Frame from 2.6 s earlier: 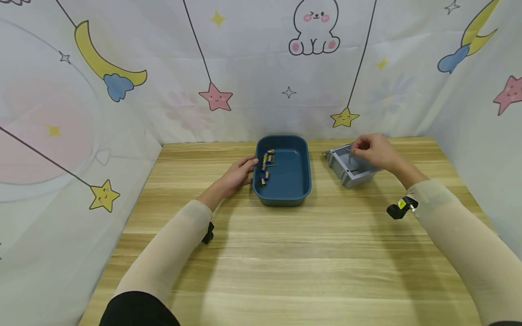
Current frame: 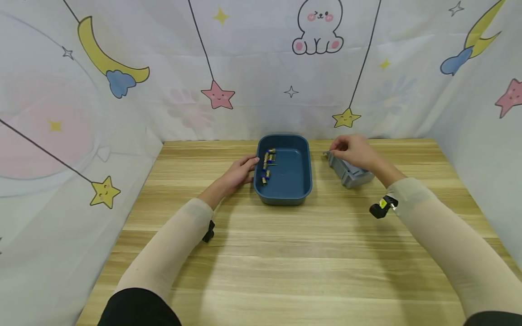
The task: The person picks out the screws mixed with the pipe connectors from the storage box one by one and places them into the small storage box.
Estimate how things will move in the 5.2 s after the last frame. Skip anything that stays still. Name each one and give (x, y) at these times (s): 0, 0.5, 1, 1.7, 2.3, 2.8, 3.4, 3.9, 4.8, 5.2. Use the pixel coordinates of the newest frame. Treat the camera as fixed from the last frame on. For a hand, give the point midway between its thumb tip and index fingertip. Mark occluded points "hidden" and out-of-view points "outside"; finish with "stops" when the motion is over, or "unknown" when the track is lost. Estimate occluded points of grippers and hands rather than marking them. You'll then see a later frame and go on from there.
right hand: (325, 152) (318, 152) (310, 152) (299, 152) (291, 153) (287, 156) (283, 158) (280, 160) (273, 161) (272, 159)

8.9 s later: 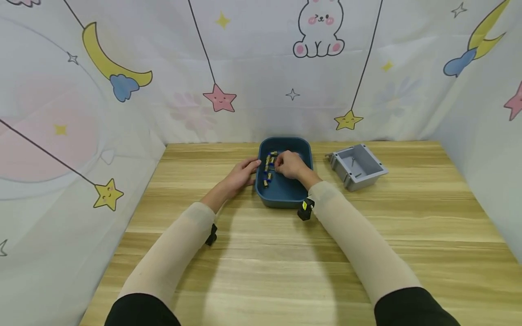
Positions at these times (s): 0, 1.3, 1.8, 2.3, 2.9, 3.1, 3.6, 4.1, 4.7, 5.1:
thin dark metal screw: (273, 168) (274, 167) (273, 165) (272, 164) (271, 160) (271, 158) (274, 154) (281, 153) (287, 152) (291, 152)
right hand: (271, 169) (271, 167) (270, 165) (268, 165) (269, 159) (270, 158) (273, 155) (280, 154) (287, 153) (291, 154)

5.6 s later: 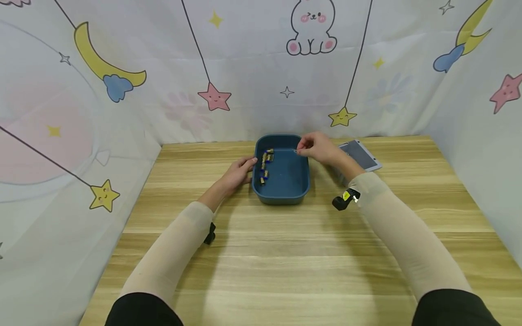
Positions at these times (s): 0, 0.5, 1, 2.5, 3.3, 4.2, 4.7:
thin dark metal screw: (293, 149) (300, 149) (305, 150) (323, 148) (334, 149) (347, 147) (348, 150)
right hand: (293, 153) (299, 152) (304, 152) (320, 149) (332, 149) (343, 147) (343, 147)

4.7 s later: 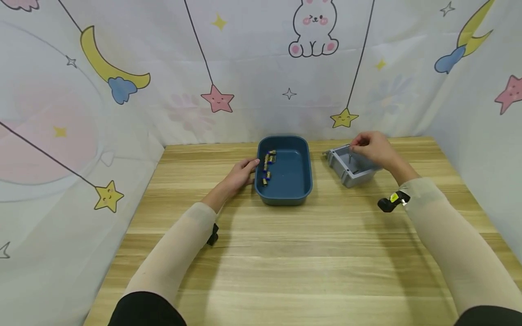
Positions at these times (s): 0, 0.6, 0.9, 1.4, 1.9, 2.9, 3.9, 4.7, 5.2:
right hand: (345, 148) (344, 148) (343, 147) (333, 146) (325, 145) (306, 146) (297, 144) (283, 145) (276, 146)

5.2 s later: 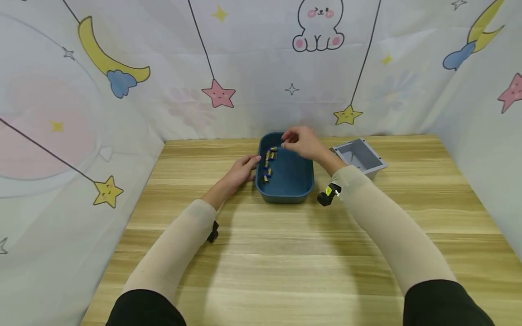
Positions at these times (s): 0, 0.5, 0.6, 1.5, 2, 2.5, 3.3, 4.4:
right hand: (278, 143) (273, 146) (272, 146) (271, 150) (272, 154) (271, 157) stops

